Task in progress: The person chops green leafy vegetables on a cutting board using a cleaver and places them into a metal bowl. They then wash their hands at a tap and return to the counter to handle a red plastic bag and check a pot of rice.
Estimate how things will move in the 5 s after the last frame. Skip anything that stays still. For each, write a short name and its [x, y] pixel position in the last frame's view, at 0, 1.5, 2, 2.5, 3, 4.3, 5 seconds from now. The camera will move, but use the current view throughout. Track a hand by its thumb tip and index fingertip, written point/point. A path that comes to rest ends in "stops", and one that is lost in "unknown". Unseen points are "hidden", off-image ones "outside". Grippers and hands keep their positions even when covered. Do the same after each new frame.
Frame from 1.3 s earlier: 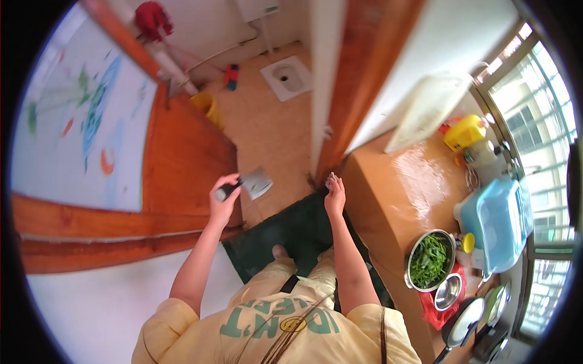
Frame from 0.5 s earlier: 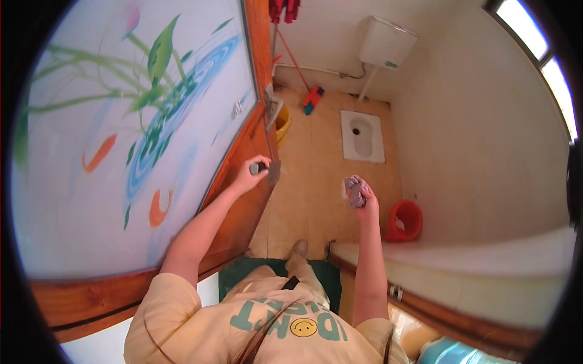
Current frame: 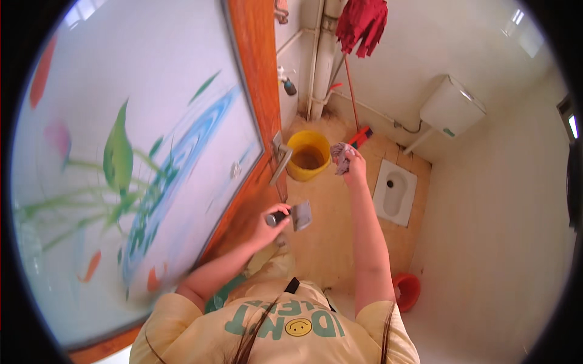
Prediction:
cleaver with black handle: [294, 216] hidden hidden [294, 123] [301, 114] [299, 127] [322, 131]
grey dishcloth: [341, 157] [303, 124] [301, 118] [302, 110] [300, 113] [288, 81] [381, 158]
left hand: [288, 217]/[285, 214] [300, 108]/[297, 110] [296, 110]/[293, 112] [288, 112]/[287, 116] [292, 105]/[290, 109] [296, 115]/[294, 119] [322, 112]/[318, 115]
right hand: [346, 151]/[344, 144] [303, 124]/[301, 122] [299, 116]/[300, 117] [300, 108]/[296, 109] [298, 114]/[295, 113] [287, 81]/[288, 81] [385, 150]/[385, 148]

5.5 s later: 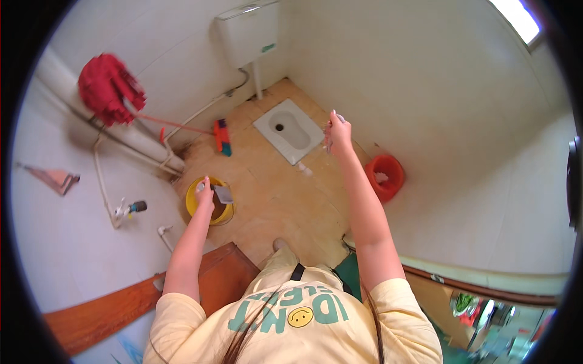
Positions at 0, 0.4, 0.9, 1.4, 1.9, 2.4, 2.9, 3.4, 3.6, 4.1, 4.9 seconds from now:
cleaver with black handle: [220, 193] [261, 203] [379, 284] [470, 283] [486, 232] [475, 237] [476, 238] [473, 234] stops
grey dishcloth: [332, 132] [369, 206] [375, 348] [362, 351] [420, 308] [457, 257] [469, 224] stops
metal pot of chopped greens: [465, 303] [465, 303] [465, 303] [465, 303] [465, 303] [465, 303] [465, 303] [465, 303] [465, 303] [464, 299] [464, 279]
left hand: [207, 177]/[207, 181] [262, 189]/[260, 191] [387, 293]/[385, 288] [478, 289]/[475, 285] [489, 236]/[487, 231] [486, 223]/[486, 218] [482, 222]/[487, 214] [481, 214]/[486, 206] [483, 210]/[485, 204] [486, 206]/[486, 203] [479, 214]/[477, 215]
right hand: [332, 114]/[329, 124] [369, 202]/[367, 212] [378, 341]/[381, 347] [371, 350]/[368, 348] [428, 307]/[425, 305] [467, 252]/[463, 250] [469, 265]/[464, 264] [465, 312]/[461, 310] [454, 319]/[450, 320] [448, 314]/[445, 314] [453, 295]/[450, 297]

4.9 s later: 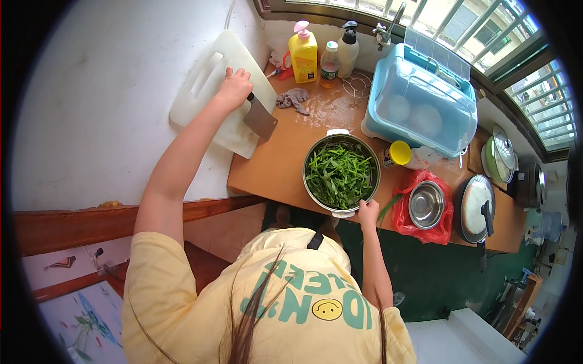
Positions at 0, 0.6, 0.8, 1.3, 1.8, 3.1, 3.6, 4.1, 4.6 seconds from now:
cleaver with black handle: [259, 116] [265, 105] [264, 107] [269, 107] [261, 107] stops
metal pot of chopped greens: [342, 173] [339, 173] [338, 172] [338, 173] [338, 172] [333, 170] [333, 170] [325, 169] [316, 154]
left hand: [239, 91]/[242, 93] [246, 82]/[248, 81] [249, 81]/[249, 81] [257, 93]/[249, 92] [245, 92]/[239, 88] [280, 129]/[281, 117] [300, 161]/[299, 152] [294, 181]/[291, 177] [277, 170]/[280, 167]
right hand: [362, 201]/[361, 205] [361, 197]/[361, 200] [360, 197]/[359, 201] [360, 196]/[360, 200] [360, 196]/[359, 199] [372, 212]/[367, 213] [397, 221]/[399, 220] [409, 218]/[400, 219] [420, 223]/[415, 225]

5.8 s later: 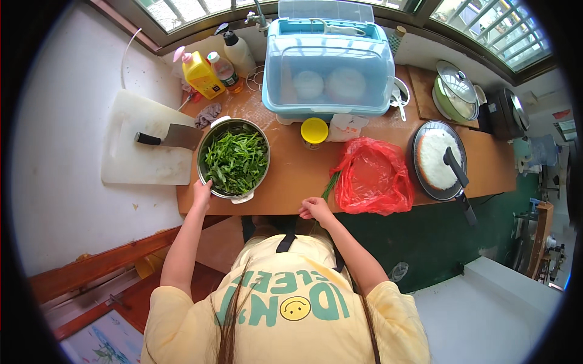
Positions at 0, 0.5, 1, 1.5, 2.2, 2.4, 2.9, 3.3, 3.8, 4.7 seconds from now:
red plastic bag: [373, 177] [373, 177] [373, 177] [373, 177] [373, 177] [374, 179] [344, 179] [329, 185] [315, 183] [309, 183]
bunch of green onions: [329, 187] [329, 187] [330, 189] [343, 187] [385, 204] [360, 197] [325, 193] [304, 198] stops
left hand: [210, 180]/[212, 178] [198, 181]/[192, 178] [230, 208]/[218, 194] [231, 234]/[227, 223] [341, 162]/[344, 153] [329, 169]/[336, 159] [291, 192]/[298, 181] [276, 209]/[278, 198] [282, 214]/[276, 211] [321, 251]/[330, 233]
right hand: [303, 201]/[300, 204] [338, 205]/[335, 204] [331, 173]/[345, 176] [343, 174]/[343, 172] [378, 204]/[378, 204] [350, 199]/[351, 196] [319, 183]/[318, 183] [315, 193]/[317, 188] [335, 194]/[342, 179] [367, 291]/[371, 290]

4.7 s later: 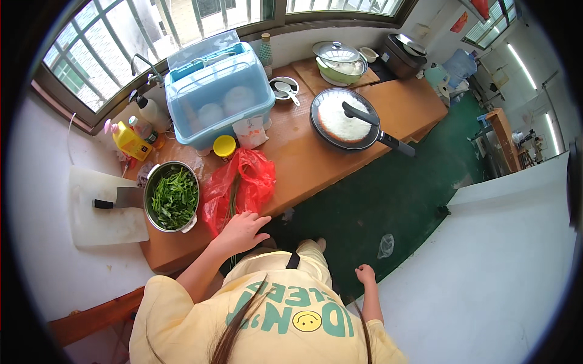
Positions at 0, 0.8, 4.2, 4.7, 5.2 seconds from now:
left hand: [267, 237]/[268, 218] [396, 245]/[400, 232] [533, 200]/[537, 197] [461, 179]/[464, 176] [470, 187]/[471, 183]
right hand: [355, 270]/[360, 268] [404, 264]/[403, 262] unknown

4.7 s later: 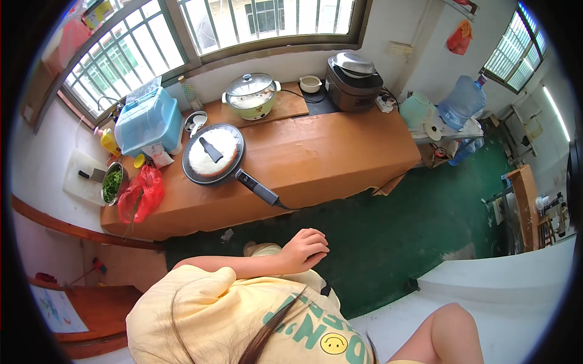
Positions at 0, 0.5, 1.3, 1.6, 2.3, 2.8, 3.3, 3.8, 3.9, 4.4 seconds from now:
white plastic ladle: [197, 124] [197, 124] [197, 124] [197, 124] [197, 124] [202, 121] [215, 111] [292, 124] [295, 124] [280, 89]
glass pot lid: [250, 86] [250, 86] [250, 86] [250, 86] [250, 86] [250, 86] [250, 86] [251, 88] [253, 90] [237, 80]
left hand: [322, 254]/[326, 251] [343, 272]/[346, 268] [354, 294]/[369, 285] [324, 224]/[325, 215] [189, 239]/[189, 236] [153, 233]/[153, 231] [183, 144]/[183, 140] [246, 82]/[251, 79] [249, 85]/[252, 83] [233, 77]/[235, 71]

